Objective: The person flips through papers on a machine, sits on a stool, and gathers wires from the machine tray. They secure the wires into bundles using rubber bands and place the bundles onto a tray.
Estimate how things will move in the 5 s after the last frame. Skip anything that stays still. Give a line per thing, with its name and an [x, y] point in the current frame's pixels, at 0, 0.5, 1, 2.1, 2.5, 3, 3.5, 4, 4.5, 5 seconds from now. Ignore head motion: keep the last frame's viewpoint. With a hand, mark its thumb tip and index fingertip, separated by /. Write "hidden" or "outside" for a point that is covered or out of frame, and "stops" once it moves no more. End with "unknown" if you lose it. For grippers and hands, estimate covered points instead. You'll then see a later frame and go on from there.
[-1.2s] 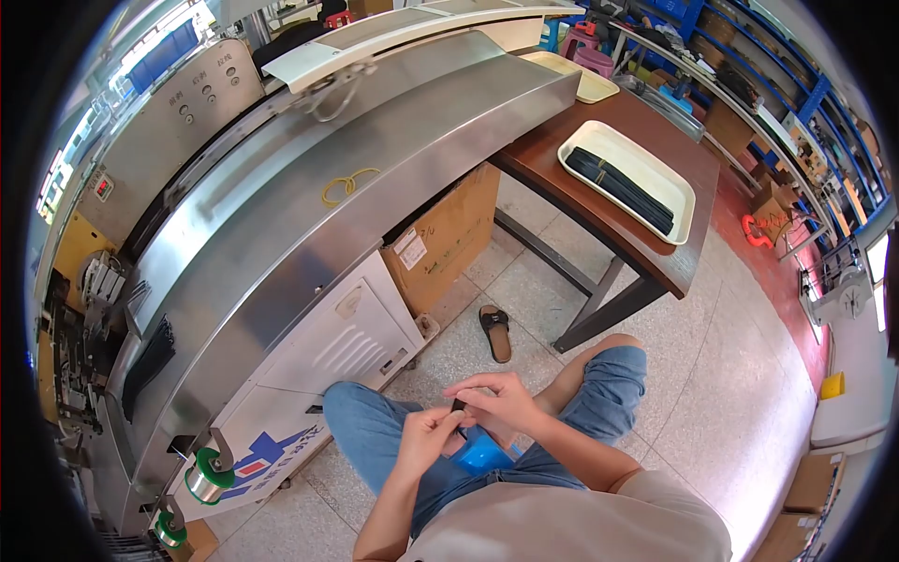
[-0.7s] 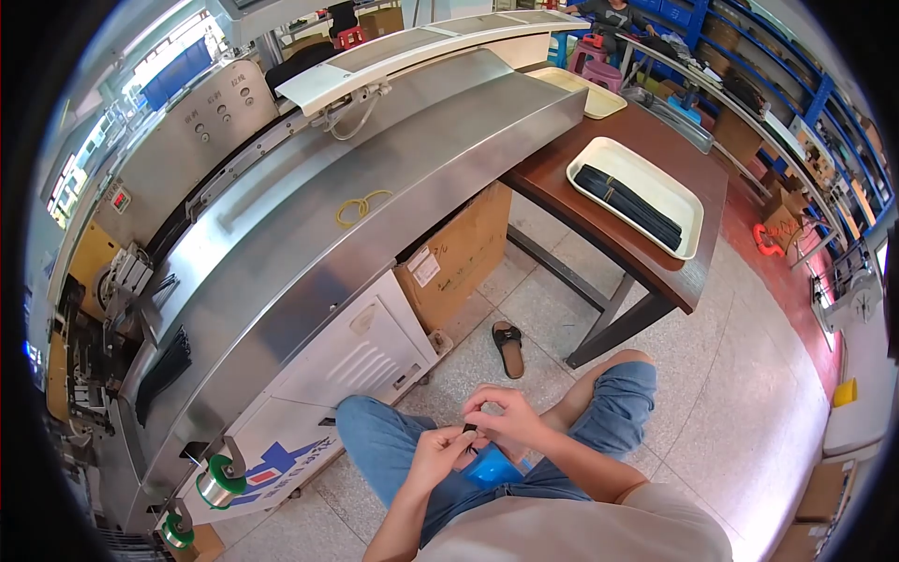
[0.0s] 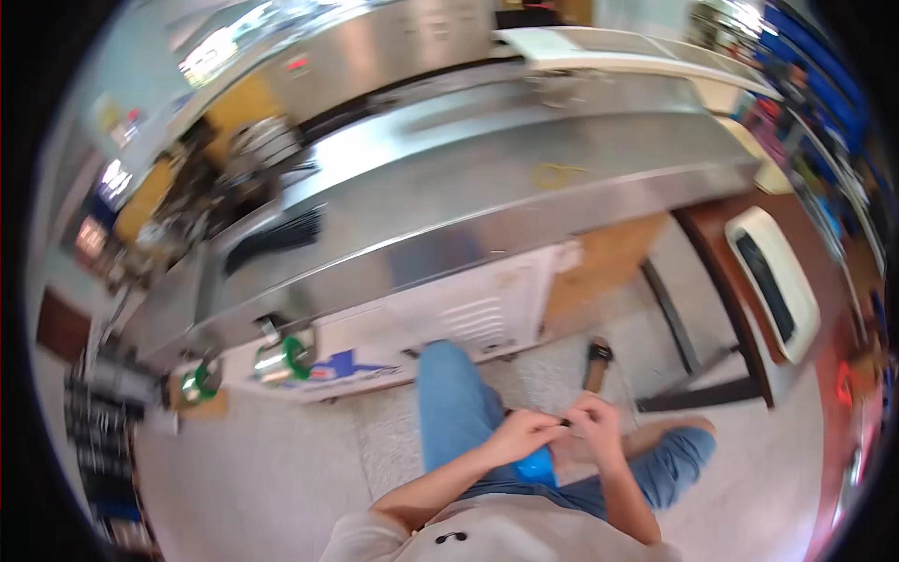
small bunch of black wires: [565, 423] [556, 415] [557, 405] [521, 408] [549, 425] [547, 428] [560, 429] [655, 407] [577, 406] [468, 416]
left hand: [559, 433]/[564, 433] [547, 423]/[552, 424] [545, 402]/[551, 408] [482, 361]/[492, 358] [545, 424]/[549, 420] [540, 436]/[537, 436] [530, 422]/[522, 436] [554, 403]/[555, 402] [583, 448]/[585, 439] [449, 425]/[446, 416]
right hand: [568, 415]/[571, 417] [564, 411]/[566, 416] [578, 401]/[572, 403] [535, 434]/[530, 442] [555, 435]/[553, 440] [549, 439]/[551, 440] [587, 434]/[580, 444] [671, 438]/[655, 454] [594, 426]/[585, 427] [543, 415]/[537, 425]

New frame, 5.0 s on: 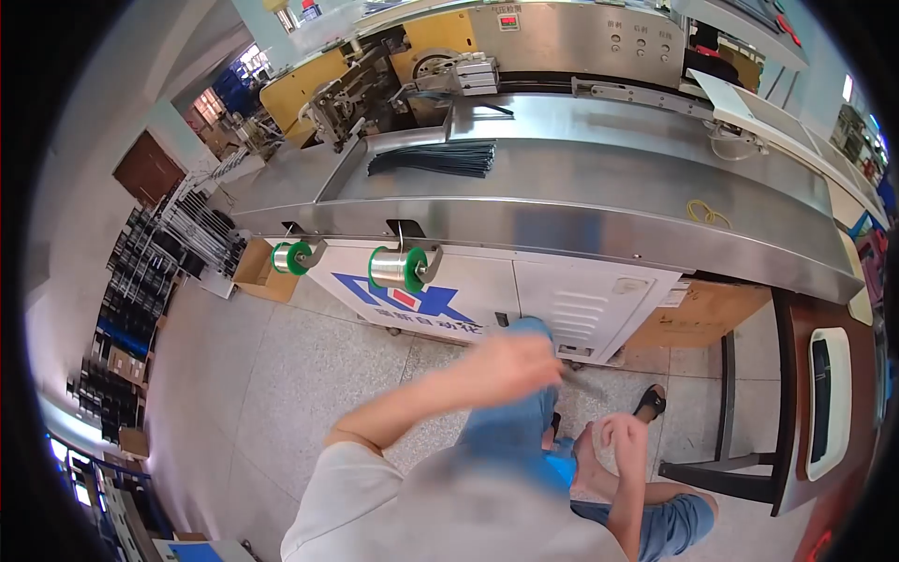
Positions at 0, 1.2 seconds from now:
left hand: [549, 381]/[550, 371] [404, 272]/[416, 261]
right hand: [611, 417]/[600, 424] [630, 456]/[635, 455]

